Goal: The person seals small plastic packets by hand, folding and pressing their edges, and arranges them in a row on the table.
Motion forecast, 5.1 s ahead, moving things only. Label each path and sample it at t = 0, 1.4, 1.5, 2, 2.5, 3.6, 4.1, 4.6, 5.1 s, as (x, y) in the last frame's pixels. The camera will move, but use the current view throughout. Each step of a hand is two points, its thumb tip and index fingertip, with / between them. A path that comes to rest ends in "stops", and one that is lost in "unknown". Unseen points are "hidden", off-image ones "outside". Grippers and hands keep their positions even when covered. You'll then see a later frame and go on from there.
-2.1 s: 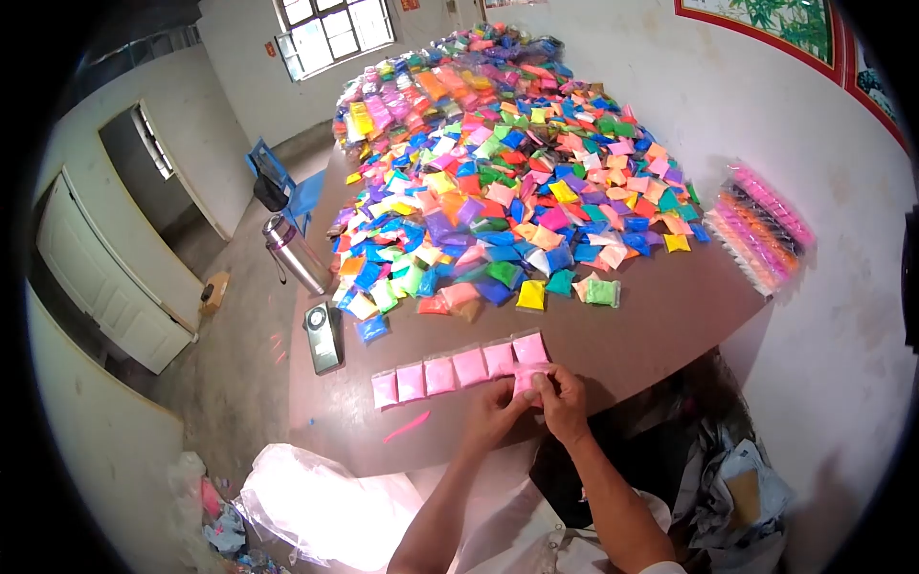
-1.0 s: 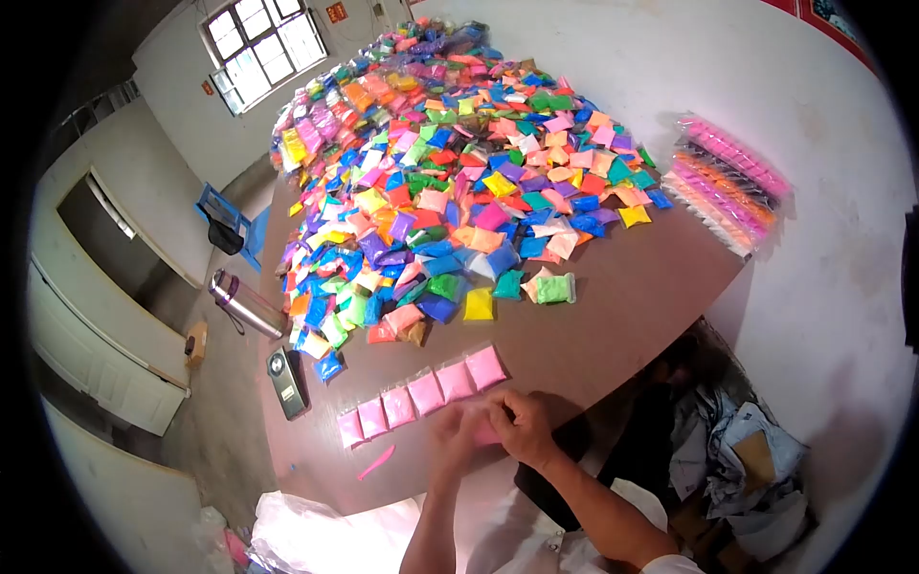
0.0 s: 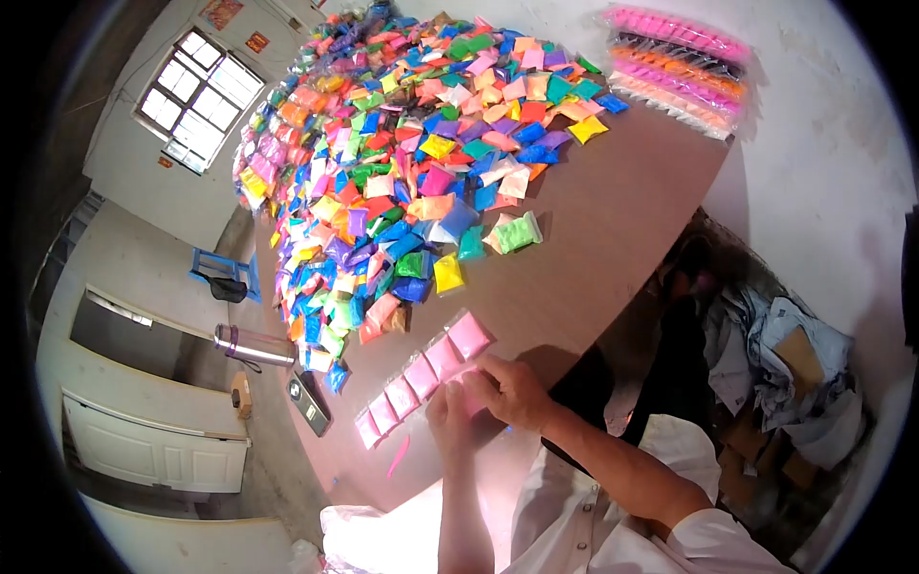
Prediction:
pink packet: (470, 390) (462, 371) (467, 370) (466, 387) (467, 395) (464, 392) (463, 390) (462, 383) (466, 377)
left hand: (450, 382)/(467, 392) (464, 386)/(471, 395) (464, 388)/(472, 391) (463, 388)/(467, 380) (456, 387)/(462, 385) (456, 386)/(463, 378) (457, 386)/(466, 377) (463, 386)/(471, 382) (469, 384)/(477, 384)

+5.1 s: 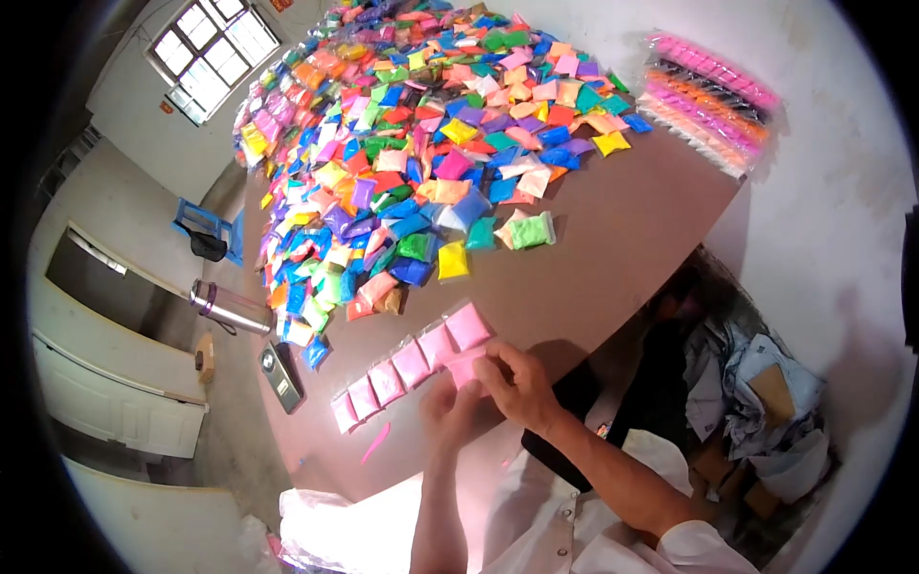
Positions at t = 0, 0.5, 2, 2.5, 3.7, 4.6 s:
pink packet: (467, 369) (540, 311) (506, 376) (509, 380) (498, 365) (504, 365)
left hand: (469, 377)/(475, 378) (524, 251)/(510, 234) (506, 372)/(510, 369) (495, 368)/(501, 371) (506, 372)/(507, 369) (510, 369)/(508, 379)
right hand: (479, 361)/(482, 358) (552, 300)/(556, 297) (509, 359)/(509, 357) (506, 357)/(508, 356) (506, 346)/(510, 350) (512, 345)/(514, 349)

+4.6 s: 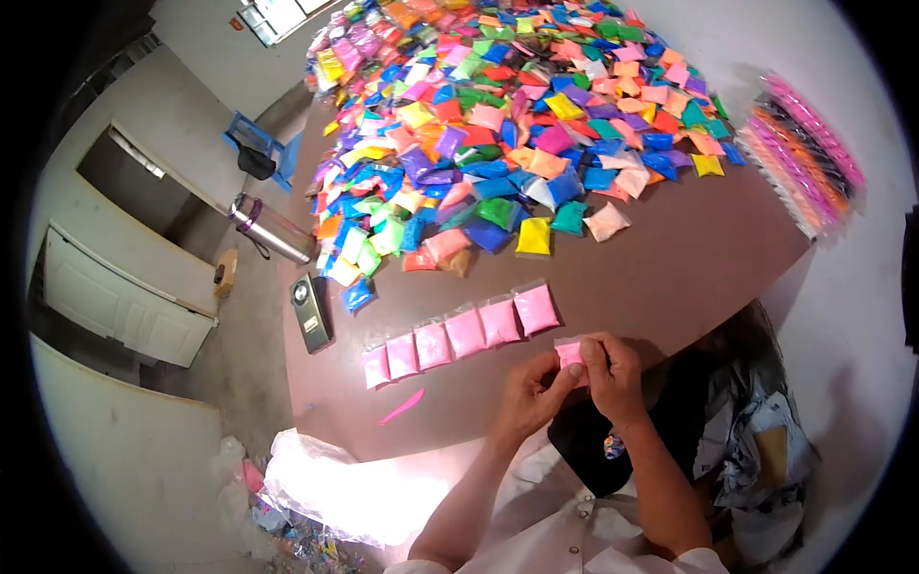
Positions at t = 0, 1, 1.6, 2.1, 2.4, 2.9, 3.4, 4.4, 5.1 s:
pink packet: (572, 360) (571, 378) (567, 380) (565, 380) (562, 368) (558, 368) (570, 361) (601, 340) (601, 333)
left hand: (577, 366)/(568, 374) (564, 358)/(565, 365) (557, 360)/(559, 365) (553, 358)/(557, 362) (543, 351)/(548, 356) (538, 348)/(541, 360) (545, 351)/(546, 363) (591, 339)/(580, 350) (598, 352)/(588, 350)
right hand: (589, 342)/(585, 346) (580, 351)/(580, 353) (573, 364)/(573, 358) (567, 373)/(570, 363) (569, 375)/(572, 364) (573, 371)/(572, 366) (574, 368)/(575, 356) (617, 320)/(613, 326) (617, 317)/(615, 330)

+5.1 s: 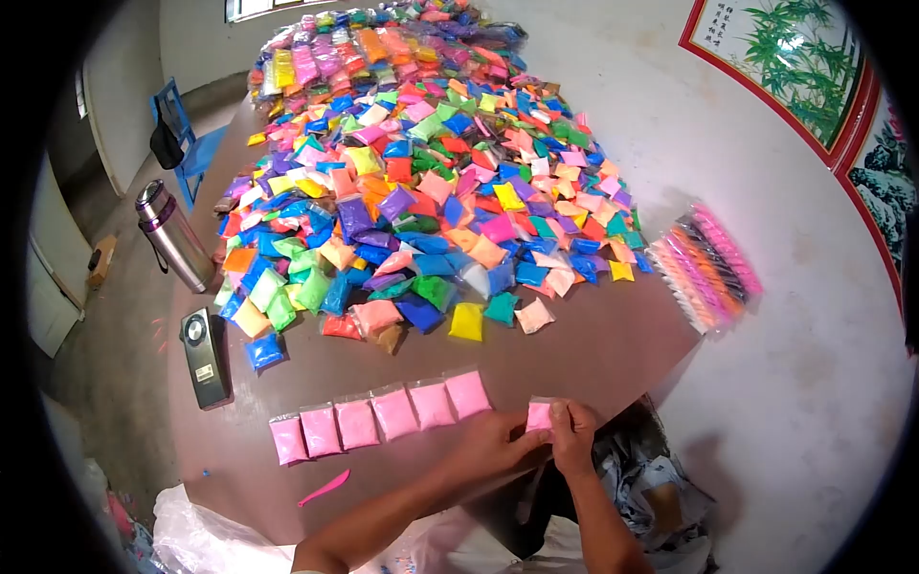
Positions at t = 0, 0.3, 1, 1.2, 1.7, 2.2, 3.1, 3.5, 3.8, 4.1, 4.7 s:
pink packet: (541, 418) (543, 417) (541, 420) (541, 420) (535, 427) (533, 435) (535, 423) (542, 418) (541, 418) (540, 423) (535, 428)

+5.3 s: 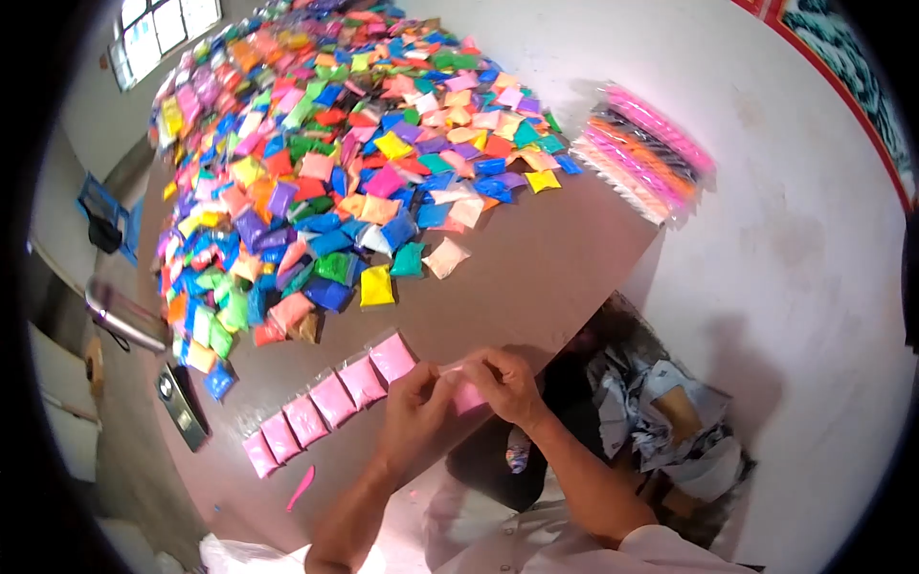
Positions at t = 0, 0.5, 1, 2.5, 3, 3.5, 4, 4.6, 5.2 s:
pink packet: (465, 390) (443, 413) (362, 469) (258, 452) stops
left hand: (458, 377)/(455, 390) (452, 429)/(445, 422) (395, 487)/(361, 472) (274, 463)/(254, 448) (280, 463)/(254, 447) (460, 462)/(453, 448) (531, 401)/(540, 390) (553, 377)/(556, 357) (563, 344)/(553, 328)
right hand: (469, 366)/(465, 366) (464, 394)/(457, 391) (482, 389)/(481, 387) (482, 392)/(481, 388) (482, 393)/(482, 389) (479, 390)/(477, 384) (524, 322)/(515, 323) (527, 240)/(526, 242) (531, 109)/(531, 101)

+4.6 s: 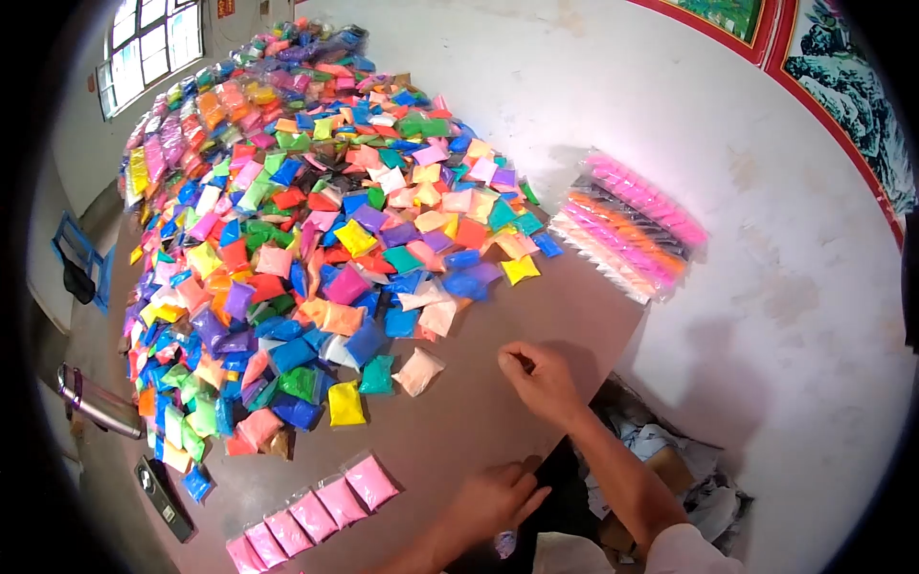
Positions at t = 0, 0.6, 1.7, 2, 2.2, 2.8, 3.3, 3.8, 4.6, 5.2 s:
pink packet: hidden (504, 185) (518, 434) (530, 511) (535, 540) (543, 549) (539, 553) (537, 551) (537, 551) (537, 561)
left hand: (538, 493)/(540, 474) (547, 473)/(537, 455) (509, 450)/(513, 452) (519, 495)/(520, 501) (521, 523)/(522, 522) (548, 550)/(544, 546) (547, 556)/(541, 557) (546, 559)/(539, 557) (532, 560)/(526, 562) (534, 557)/(530, 559)
right hand: (505, 355)/(504, 354) (507, 188)/(507, 177) (524, 441)/(527, 423) (539, 498)/(533, 491) (540, 518)/(532, 517) (553, 536)/(544, 535) (551, 541)/(542, 541) (552, 544)/(542, 541) (552, 544)/(541, 539) (545, 555)/(539, 550)

